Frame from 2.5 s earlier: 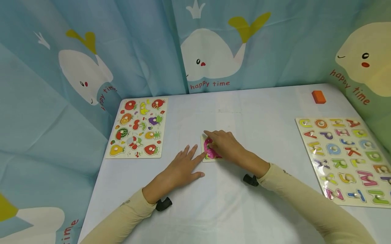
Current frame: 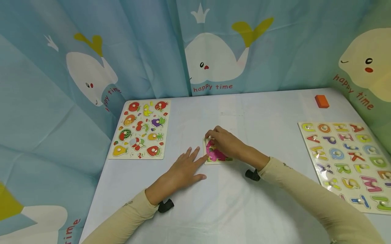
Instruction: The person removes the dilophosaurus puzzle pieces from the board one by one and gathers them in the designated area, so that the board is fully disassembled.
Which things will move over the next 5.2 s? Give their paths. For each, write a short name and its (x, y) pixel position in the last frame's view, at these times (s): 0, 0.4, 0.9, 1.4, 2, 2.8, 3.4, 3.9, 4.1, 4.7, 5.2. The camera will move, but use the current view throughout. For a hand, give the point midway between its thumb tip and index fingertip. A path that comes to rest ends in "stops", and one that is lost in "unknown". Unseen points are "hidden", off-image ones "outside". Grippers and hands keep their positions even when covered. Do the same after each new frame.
pink dinosaur head puzzle piece: (211, 142) (215, 137) (246, 123) (246, 127) stops
right hand: (216, 142) (224, 135) (255, 122) (254, 126) (254, 126) (245, 124) (224, 144) stops

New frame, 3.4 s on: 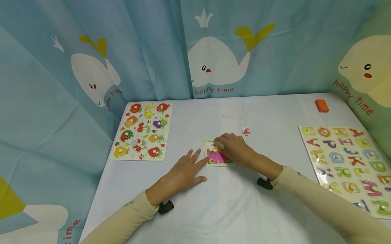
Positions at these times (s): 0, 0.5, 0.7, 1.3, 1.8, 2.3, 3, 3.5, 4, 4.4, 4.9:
cream puzzle piece with pink tab: (218, 145) (217, 145) (217, 144) (218, 145) (219, 145) (219, 144) (224, 137) (258, 127) (260, 131) stops
right hand: (224, 146) (225, 146) (225, 146) (225, 147) (225, 147) (225, 146) (235, 136) (268, 126) (271, 129) (270, 128) (253, 129)

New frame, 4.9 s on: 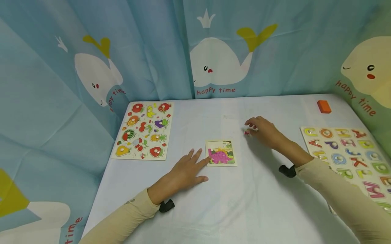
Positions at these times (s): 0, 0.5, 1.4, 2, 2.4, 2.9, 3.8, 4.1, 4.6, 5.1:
green foliage corner puzzle piece: (228, 144) (228, 144) (227, 145) (227, 144) (227, 144) (229, 145) (280, 132) stops
right hand: (255, 129) (234, 146) (233, 145) (232, 147) (233, 147) (239, 142) (290, 128) (291, 129) (284, 125) (240, 136)

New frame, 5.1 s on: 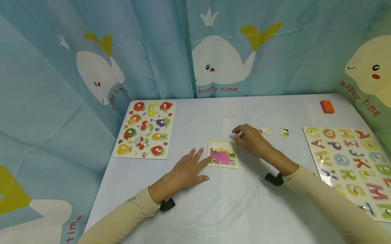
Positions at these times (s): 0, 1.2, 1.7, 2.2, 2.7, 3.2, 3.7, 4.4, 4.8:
pink dinosaur neck puzzle piece: (214, 153) (213, 151) (215, 151) (234, 132) (251, 132) (250, 141) stops
right hand: (242, 136) (221, 153) (223, 149) (243, 131) (262, 131) (258, 140) (258, 141) (234, 148) (228, 153)

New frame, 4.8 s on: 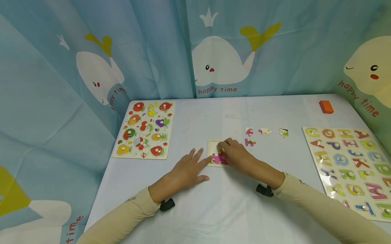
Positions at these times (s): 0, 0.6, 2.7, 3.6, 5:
pink and yellow puzzle piece: (222, 152) (222, 150) (265, 144) stops
right hand: (228, 153) (228, 154) (273, 140) (238, 156) (243, 150)

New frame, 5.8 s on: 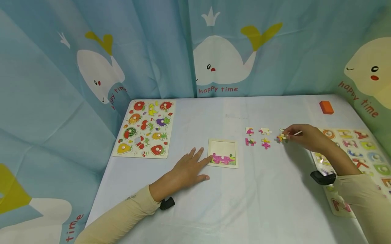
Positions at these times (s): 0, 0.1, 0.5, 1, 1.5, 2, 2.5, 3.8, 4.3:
pink and green corner puzzle piece: (216, 159) (216, 159) (216, 159) (216, 159) (216, 159) (216, 158) (215, 158) (227, 152) (252, 151)
right hand: (292, 136) (295, 138) (295, 140) (293, 140) (242, 147) (222, 158) (221, 159) (235, 150) (262, 147)

